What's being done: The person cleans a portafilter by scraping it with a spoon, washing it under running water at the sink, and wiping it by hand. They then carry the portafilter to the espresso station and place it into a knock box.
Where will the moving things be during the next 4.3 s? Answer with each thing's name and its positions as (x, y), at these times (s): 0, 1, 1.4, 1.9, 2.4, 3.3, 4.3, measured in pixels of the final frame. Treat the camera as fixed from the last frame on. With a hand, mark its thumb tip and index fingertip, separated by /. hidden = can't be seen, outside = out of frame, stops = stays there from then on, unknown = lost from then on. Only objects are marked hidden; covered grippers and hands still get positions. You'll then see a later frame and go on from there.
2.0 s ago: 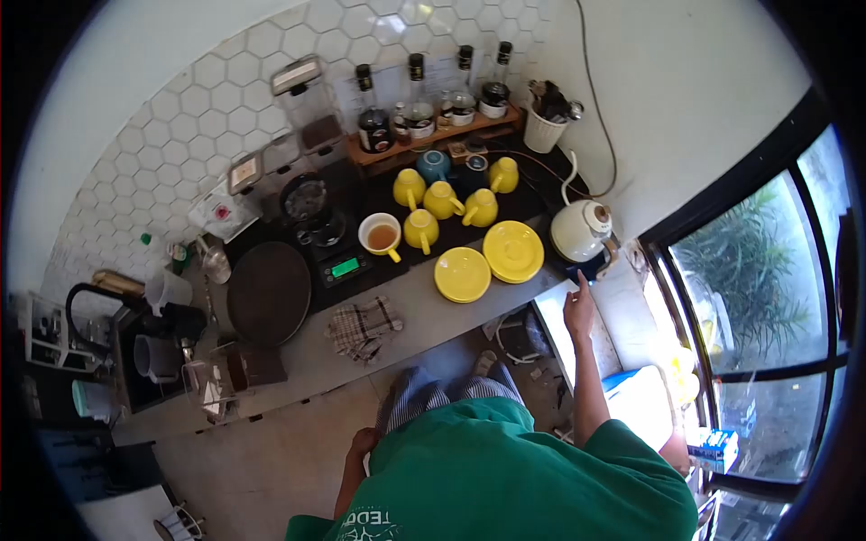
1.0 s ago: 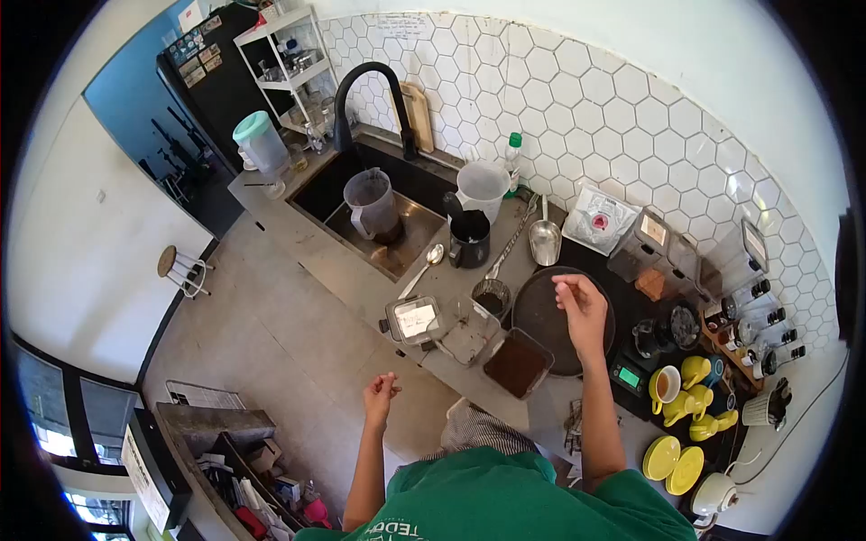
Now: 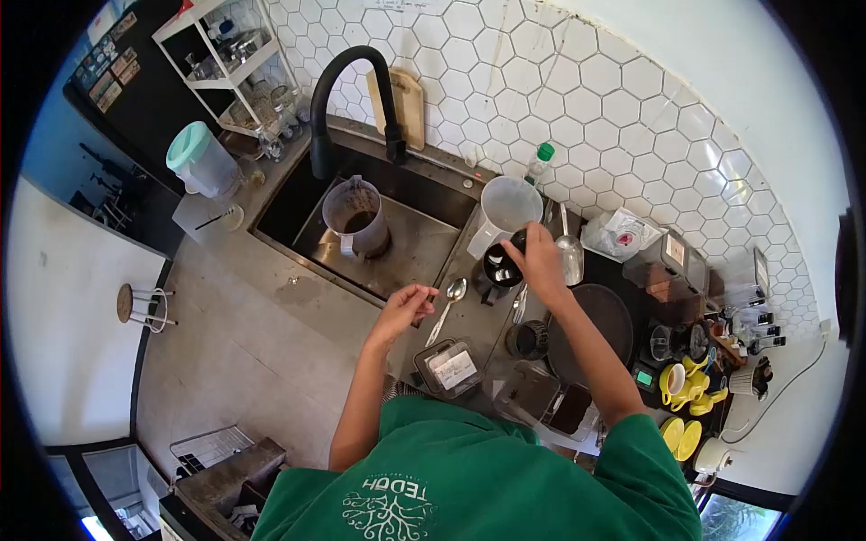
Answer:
steel portafilter with black handle: (507, 257) (551, 264) (543, 267) (527, 270) (521, 278) (499, 291) (507, 293)
left hand: (426, 288)/(437, 294) (484, 312)/(491, 319) (484, 315)/(490, 320) (494, 290)/(481, 288) (499, 303)/(490, 316) (480, 313)/(471, 322) (482, 314)/(471, 323)
right hand: (505, 244)/(526, 233) (606, 276)/(594, 286) (600, 280)/(590, 289) (567, 261)/(574, 271) (524, 276)/(545, 273) (506, 338)/(505, 314) (517, 323)/(519, 301)

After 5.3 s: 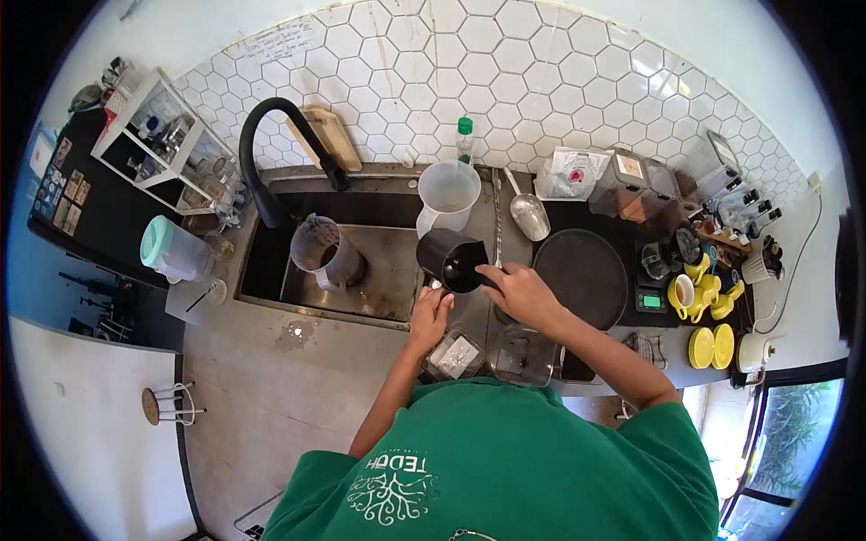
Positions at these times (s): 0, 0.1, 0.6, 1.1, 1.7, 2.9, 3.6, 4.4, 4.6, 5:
steel portafilter with black handle: (472, 272) (475, 274) (473, 272) (491, 266) (496, 253) (328, 266) (328, 276) (334, 280) stops
black milk pitcher: (451, 260) (452, 262) (443, 265) (471, 262) (459, 259) (454, 250) stops
metal spoon: (433, 284) (433, 284) (433, 284) (433, 284) (433, 284) (428, 289) (415, 270) (342, 253) (332, 245) (336, 243)
left hand: (451, 296)/(445, 305) (451, 298)/(447, 307) (451, 292)/(448, 303) (481, 287)/(475, 296) (458, 279)/(458, 295) (340, 291)/(341, 298) (338, 300)/(333, 306) (336, 309)/(332, 311) (339, 304)/(332, 309) (342, 302)/(336, 307)
right hand: (489, 288)/(483, 270) (486, 287)/(487, 268) (515, 271)/(506, 277) (501, 265)/(504, 255) (556, 249)/(546, 250) (422, 303)/(437, 303) (418, 289)/(424, 285) (366, 249)/(367, 247) (359, 241)/(354, 234) (368, 247)/(364, 240)

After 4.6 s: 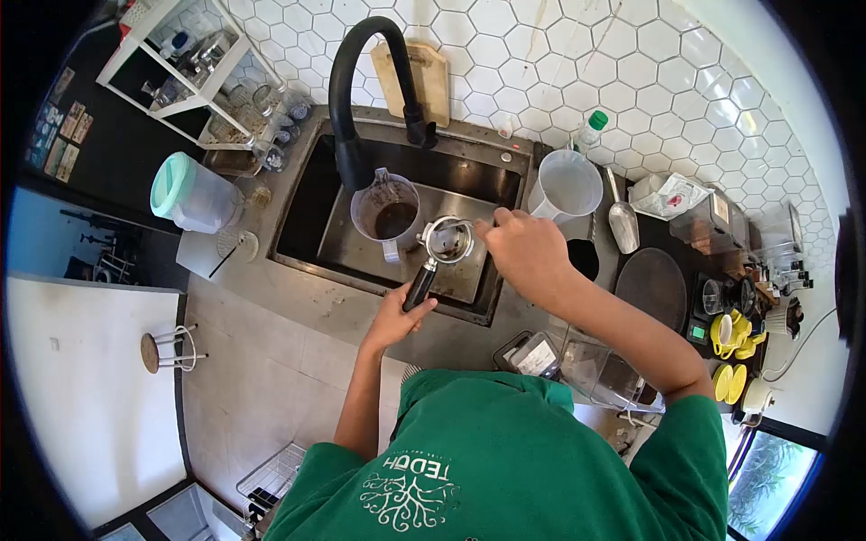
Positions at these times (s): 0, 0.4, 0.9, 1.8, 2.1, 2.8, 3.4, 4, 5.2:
steel portafilter with black handle: (433, 262) (435, 263) (442, 258) (428, 246) (423, 241) (414, 249) (431, 243) (474, 256) (394, 229)
black milk pitcher: (580, 258) (580, 258) (580, 258) (580, 258) (580, 258) (580, 258) (580, 258) (580, 258) (422, 160)
metal spoon: (457, 238) (460, 234) (467, 232) (439, 228) (435, 223) (430, 229) (508, 306) (516, 307) (516, 307)
left hand: (436, 302)/(423, 304) (442, 300)/(429, 303) (452, 299)/(440, 302) (451, 277)/(443, 282) (449, 277)/(434, 262) (438, 276)/(432, 276) (454, 279)/(445, 283) (486, 297)/(477, 298) (410, 257)/(404, 263)
right hand: (499, 242)/(491, 230) (505, 251)/(499, 239) (501, 251)/(499, 242) (457, 243)/(445, 258) (446, 244)/(432, 248) (447, 241)/(433, 251) (504, 315)/(501, 319) (539, 298)/(553, 300) (438, 194)/(450, 198)

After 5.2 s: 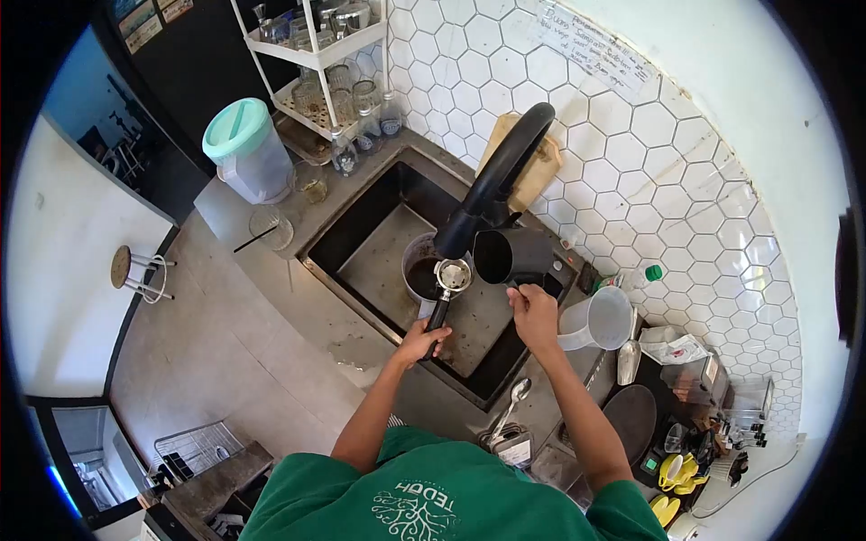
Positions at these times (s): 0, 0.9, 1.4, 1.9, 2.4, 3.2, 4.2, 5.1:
steel portafilter with black handle: (445, 296) (444, 294) (447, 293) (448, 293) (441, 297) (435, 298) (431, 286) (427, 285)
black milk pitcher: (513, 256) (503, 250) (506, 245) (506, 246) (543, 311) (583, 380) (591, 369) (591, 369)
left hand: (451, 329)/(441, 332) (451, 327)/(443, 328) (453, 327)/(445, 327) (453, 327)/(445, 327) (448, 331)/(442, 329) (444, 328)/(437, 329) (426, 322)/(422, 320) (432, 321)/(422, 321)
right hand: (511, 291)/(519, 299) (499, 289)/(506, 293) (498, 286)/(505, 287) (498, 286)/(506, 288) (555, 354)/(542, 371) (576, 408)/(564, 412) (523, 299)/(528, 287) (504, 233)/(505, 221)

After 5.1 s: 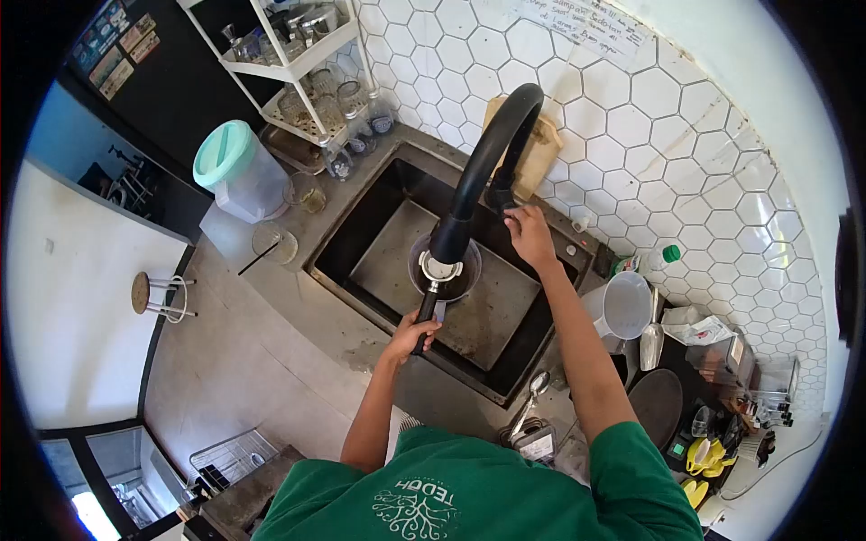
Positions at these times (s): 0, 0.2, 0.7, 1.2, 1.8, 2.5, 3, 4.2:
right hand: (509, 224)/(508, 211) (505, 239)/(502, 228) (456, 287)/(441, 270) (448, 297)/(436, 280) (445, 294)/(432, 277) (451, 291)/(433, 280) (465, 288)/(455, 284) (457, 268)/(465, 267)

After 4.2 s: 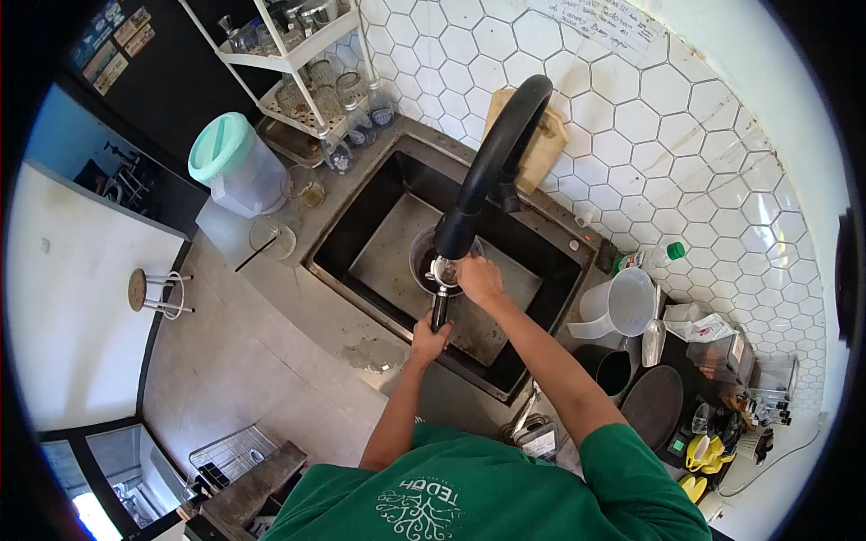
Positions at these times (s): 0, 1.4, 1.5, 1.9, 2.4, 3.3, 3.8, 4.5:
steel portafilter with black handle: (442, 291) (438, 293) (439, 292) (440, 290) (441, 290) (440, 298) (441, 290) (443, 273)
left hand: (450, 321)/(443, 325) (447, 323)/(442, 325) (447, 322)/(443, 324) (448, 321)/(443, 324) (448, 322)/(444, 323) (453, 321)/(445, 327) (452, 317)/(445, 324) (440, 305)/(425, 305)
right hand: (460, 263)/(468, 261) (449, 274)/(450, 254) (449, 272)/(449, 256) (453, 244)/(457, 234) (451, 261)/(455, 259) (432, 280)/(435, 260) (448, 244)/(448, 240) (506, 199)/(508, 201)

